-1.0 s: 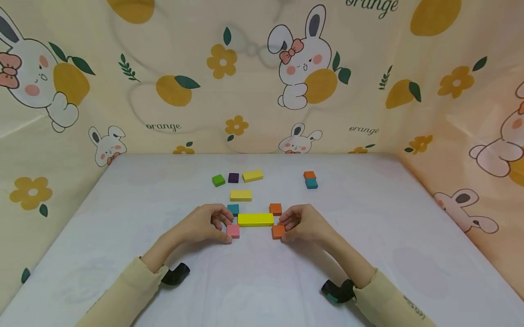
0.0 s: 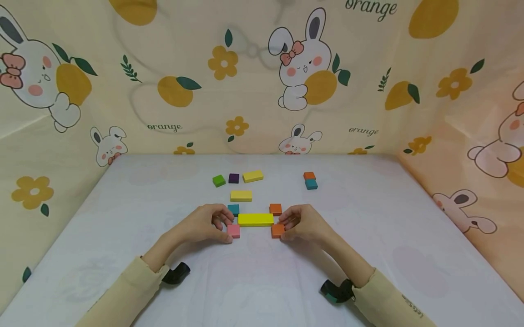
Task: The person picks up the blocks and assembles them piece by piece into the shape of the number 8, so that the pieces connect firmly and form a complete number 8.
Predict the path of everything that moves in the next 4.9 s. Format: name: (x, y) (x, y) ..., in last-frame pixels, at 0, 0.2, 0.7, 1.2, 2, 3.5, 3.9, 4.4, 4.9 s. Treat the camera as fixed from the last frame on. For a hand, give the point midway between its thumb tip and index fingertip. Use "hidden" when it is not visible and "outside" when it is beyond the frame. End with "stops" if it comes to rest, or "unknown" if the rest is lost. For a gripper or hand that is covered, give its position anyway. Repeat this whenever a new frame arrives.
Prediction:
green square block: (219, 181) (219, 181) (219, 181) (219, 181) (219, 181) (219, 180) (220, 180) (221, 181) (225, 215)
left hand: (238, 229) (238, 229) (238, 230) (237, 230) (218, 192) (220, 180) (221, 180) (223, 184) (227, 216)

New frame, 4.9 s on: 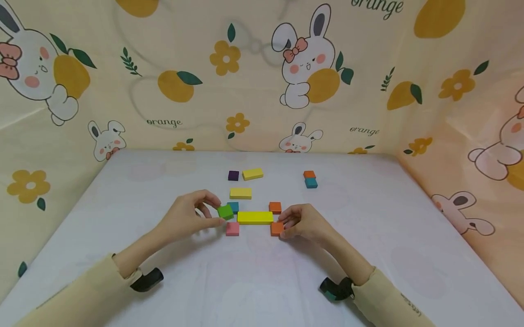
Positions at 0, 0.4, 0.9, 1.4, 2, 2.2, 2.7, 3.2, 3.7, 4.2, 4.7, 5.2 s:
green square block: (225, 213) (229, 237) (231, 245) (230, 248) (237, 244) stops
left hand: (227, 214) (231, 238) (233, 246) (233, 248) (239, 248) (240, 247) (240, 247) (233, 215) (231, 217) (233, 223) (236, 227) (237, 228)

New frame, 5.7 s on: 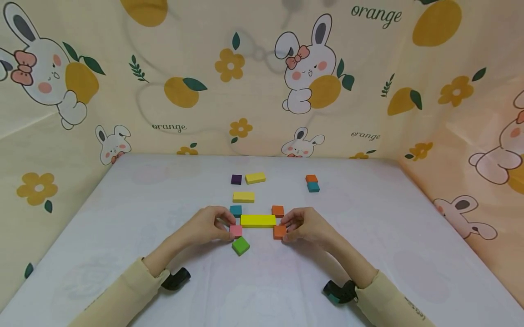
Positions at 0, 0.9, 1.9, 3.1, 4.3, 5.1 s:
teal square block: (313, 187) (313, 187) (313, 187) (309, 187) (301, 192) (290, 235)
right hand: (287, 230) (306, 205) (321, 183) (316, 186) (308, 192) (296, 235)

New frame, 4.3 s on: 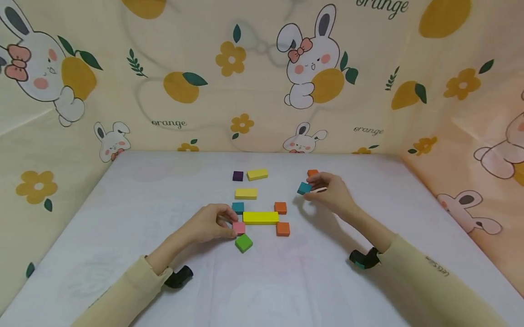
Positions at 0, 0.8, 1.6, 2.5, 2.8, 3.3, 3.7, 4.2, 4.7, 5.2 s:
teal square block: (304, 189) (293, 232) (287, 247) (282, 245) stops
right hand: (311, 189) (300, 232) (294, 247) (293, 245) (292, 245) (291, 245) (290, 245) (290, 245) (291, 219) (278, 189)

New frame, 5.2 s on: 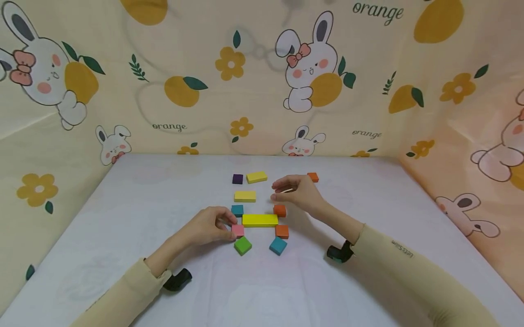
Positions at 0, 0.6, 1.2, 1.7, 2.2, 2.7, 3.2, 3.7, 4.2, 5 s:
pale yellow rectangular block: (245, 196) (245, 196) (245, 196) (245, 196) (245, 195) (248, 195) (259, 192) (269, 202) (266, 237) (261, 255)
right hand: (277, 192) (268, 182) (259, 193) (258, 195) (257, 195) (259, 193) (271, 192) (282, 205) (280, 237) (275, 255)

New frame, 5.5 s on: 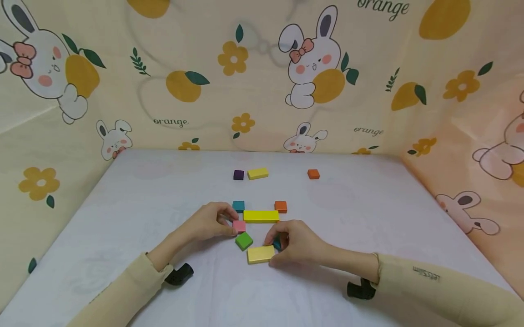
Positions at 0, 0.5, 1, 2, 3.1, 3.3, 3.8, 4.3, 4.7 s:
left hand: (243, 226) (243, 226) (243, 226) (243, 221) (248, 239) (249, 240) (247, 241) (250, 240) (259, 247)
right hand: (272, 253) (271, 249) (274, 243) (271, 252) (273, 251) (274, 252) (273, 250) (277, 245) (288, 240)

